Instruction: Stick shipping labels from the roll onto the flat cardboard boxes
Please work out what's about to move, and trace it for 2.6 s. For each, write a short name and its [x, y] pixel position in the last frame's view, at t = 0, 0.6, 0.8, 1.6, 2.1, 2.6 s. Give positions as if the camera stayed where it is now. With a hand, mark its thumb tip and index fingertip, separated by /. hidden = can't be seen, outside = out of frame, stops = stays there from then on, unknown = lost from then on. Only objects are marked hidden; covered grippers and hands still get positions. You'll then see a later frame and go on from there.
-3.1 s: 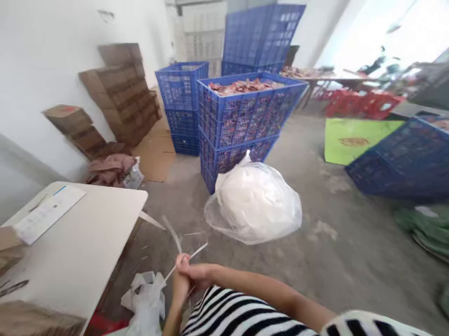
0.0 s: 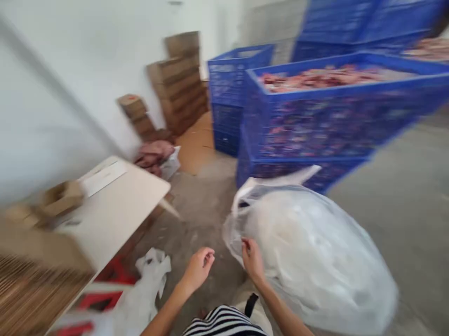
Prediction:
strip of shipping labels: hidden outside outside [49, 326] outside outside
left hand: [211, 255]/[213, 253] outside outside outside outside outside
right hand: [241, 244]/[239, 241] outside [86, 313]/[96, 311] outside outside outside

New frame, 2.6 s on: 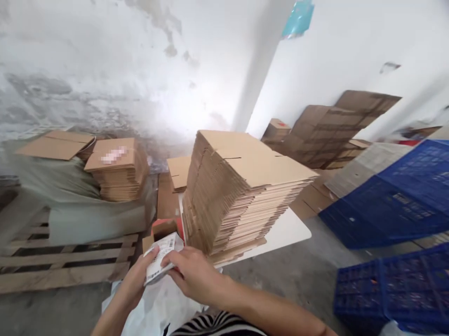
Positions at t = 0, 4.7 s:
strip of shipping labels: [162, 258] [230, 199]
left hand: [158, 249]/[166, 256] [307, 180]/[283, 150]
right hand: [168, 277]/[161, 269] [353, 151]/[333, 121]

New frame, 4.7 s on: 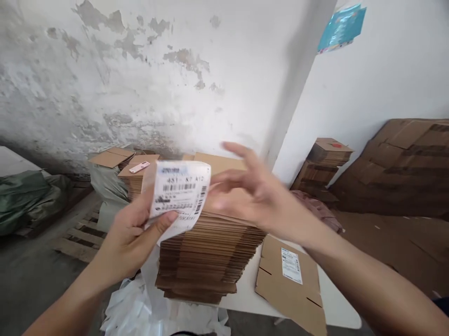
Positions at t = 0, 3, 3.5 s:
strip of shipping labels: [168, 219] [186, 246] [171, 231]
white shipping label: [180, 194] [303, 277] [303, 277]
white shipping label: hidden [175, 209] [156, 183]
left hand: [173, 213]/[170, 182] [181, 225]/[188, 195] [137, 168]/[155, 161]
right hand: [231, 192]/[233, 157] [207, 205]/[199, 161] [193, 186]/[191, 194]

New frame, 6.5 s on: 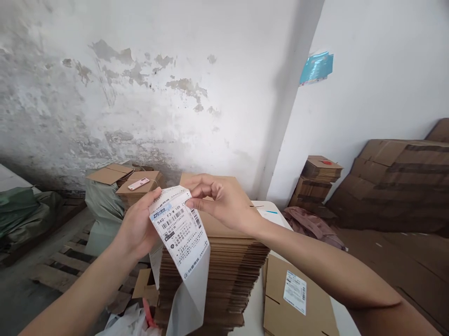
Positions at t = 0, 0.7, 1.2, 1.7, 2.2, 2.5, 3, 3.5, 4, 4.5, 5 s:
strip of shipping labels: [187, 254] [184, 215] [175, 248] [185, 248] [198, 249] [207, 250] [181, 216] [177, 259] [177, 254] [195, 253] [177, 228]
flat cardboard box: [219, 215] [219, 215] [219, 215] [262, 196] [305, 306] [305, 306] [305, 306] [305, 306] [305, 306] hidden hidden
flat cardboard box: hidden hidden hidden [226, 211] [226, 211] [226, 211] [226, 211] [226, 211] [310, 218] [297, 295] [297, 295]
white shipping label: [181, 233] [217, 148] [214, 191] [260, 173] [298, 288] [298, 288] [298, 288] [298, 288] [298, 288] hidden hidden
white shipping label: hidden hidden hidden hidden hidden [201, 207] [223, 152] [213, 193] [305, 198] [289, 274] [289, 274]
white shipping label: hidden hidden hidden hidden hidden hidden hidden hidden hidden [213, 212] [210, 177]
left hand: [165, 192]/[175, 191] [147, 187]/[154, 181] [173, 223]/[173, 212] unknown
right hand: [186, 204]/[183, 195] [222, 152]/[221, 150] [218, 199]/[225, 185] [307, 205]/[300, 206] [300, 228]/[300, 216] [214, 212]/[207, 202] [231, 143]/[229, 146] [223, 200]/[230, 196] [326, 225]/[325, 227] [242, 204]/[235, 180] [233, 158]/[228, 157]

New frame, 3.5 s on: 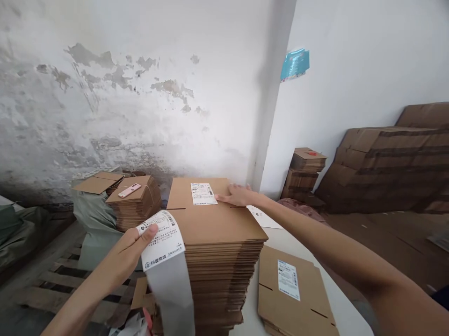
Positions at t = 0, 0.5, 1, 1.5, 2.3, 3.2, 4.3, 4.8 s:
strip of shipping labels: [166, 266] [165, 262] [182, 259] [166, 234] [161, 261] [196, 259] [165, 267] [164, 237]
flat cardboard box: [210, 211] [297, 210] [287, 288] [287, 288] [287, 288] hidden hidden hidden
flat cardboard box: hidden [210, 212] [210, 212] [210, 212] [219, 210] [288, 287] [288, 287] hidden
flat cardboard box: hidden hidden hidden hidden hidden [214, 207] [213, 213] [288, 299]
white shipping label: [203, 194] [291, 191] [278, 269] [278, 269] [278, 269] hidden hidden hidden
white shipping label: hidden hidden [200, 214] [189, 181] [211, 193] [282, 271] [282, 271] hidden
white shipping label: hidden hidden hidden hidden hidden [194, 214] [207, 197] [282, 280]
left hand: [159, 226]/[152, 249] [156, 212]/[159, 208] [194, 235]/[199, 232] [123, 200]/[139, 191] [162, 220]/[164, 216] [180, 224]/[188, 220] [159, 225]/[167, 234] [165, 214]/[161, 193]
right hand: [213, 200]/[221, 195] [312, 215]/[311, 218] [227, 204]/[219, 180] [212, 159]/[209, 158] [240, 201]/[240, 207] [205, 215]/[198, 209] [236, 203]/[237, 209] [299, 234]/[304, 236]

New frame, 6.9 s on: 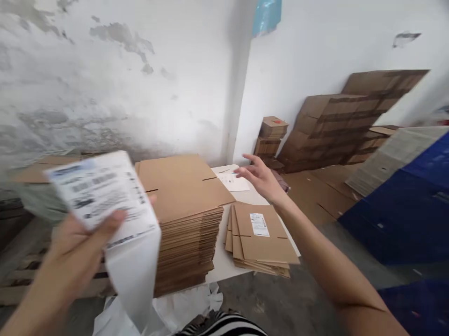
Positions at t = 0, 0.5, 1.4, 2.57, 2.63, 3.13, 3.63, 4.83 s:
strip of shipping labels: hidden [117, 244] [123, 243] [111, 237] [102, 249] [140, 236] [121, 210] [117, 231]
flat cardboard box: [182, 185] [182, 185] [182, 185] [250, 172] [259, 190] [242, 243] [242, 243] hidden
white shipping label: hidden [84, 221] [106, 233] [246, 158] [253, 179] [245, 192] [222, 233] hidden
white shipping label: hidden hidden hidden hidden hidden [148, 200] [135, 147] [249, 221]
right hand: [237, 178]/[239, 163] [125, 209]/[118, 219] [102, 206]/[105, 207] [259, 181]/[261, 185] [265, 192]/[269, 195] [165, 198]/[157, 173] [161, 128]/[161, 132] [243, 178]/[248, 171]

